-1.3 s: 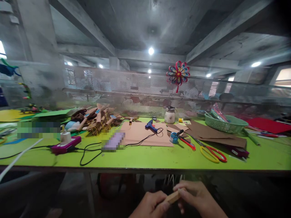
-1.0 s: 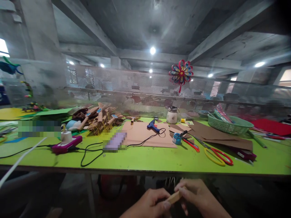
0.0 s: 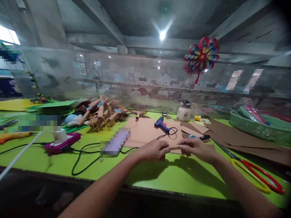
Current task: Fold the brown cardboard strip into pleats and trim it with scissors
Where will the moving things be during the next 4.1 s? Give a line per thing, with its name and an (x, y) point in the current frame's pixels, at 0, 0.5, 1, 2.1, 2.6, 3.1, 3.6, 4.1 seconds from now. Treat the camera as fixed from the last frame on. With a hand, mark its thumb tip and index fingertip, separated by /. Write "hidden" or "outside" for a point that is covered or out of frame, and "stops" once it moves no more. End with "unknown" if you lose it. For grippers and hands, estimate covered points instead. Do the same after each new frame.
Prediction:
pleated brown cardboard strip: (175, 147) (177, 151) (182, 148) (175, 150) (170, 149) (175, 146) (181, 143) (181, 144)
light purple smartphone: (116, 142) (116, 142) (116, 142) (119, 133) (139, 110) (134, 112) stops
left hand: (171, 150)/(168, 156) (174, 152)/(175, 152) (182, 150)/(179, 151) (121, 138)/(114, 127) (140, 112)/(136, 106) (139, 107)/(135, 101) (184, 141)/(182, 143) (183, 148)/(177, 152)
right hand: (181, 148)/(177, 150) (183, 148)/(185, 157) (187, 147)/(178, 149) (183, 147)/(189, 157) (179, 146)/(177, 153) (175, 153)/(172, 154) (184, 140)/(185, 148) (186, 140)/(185, 146)

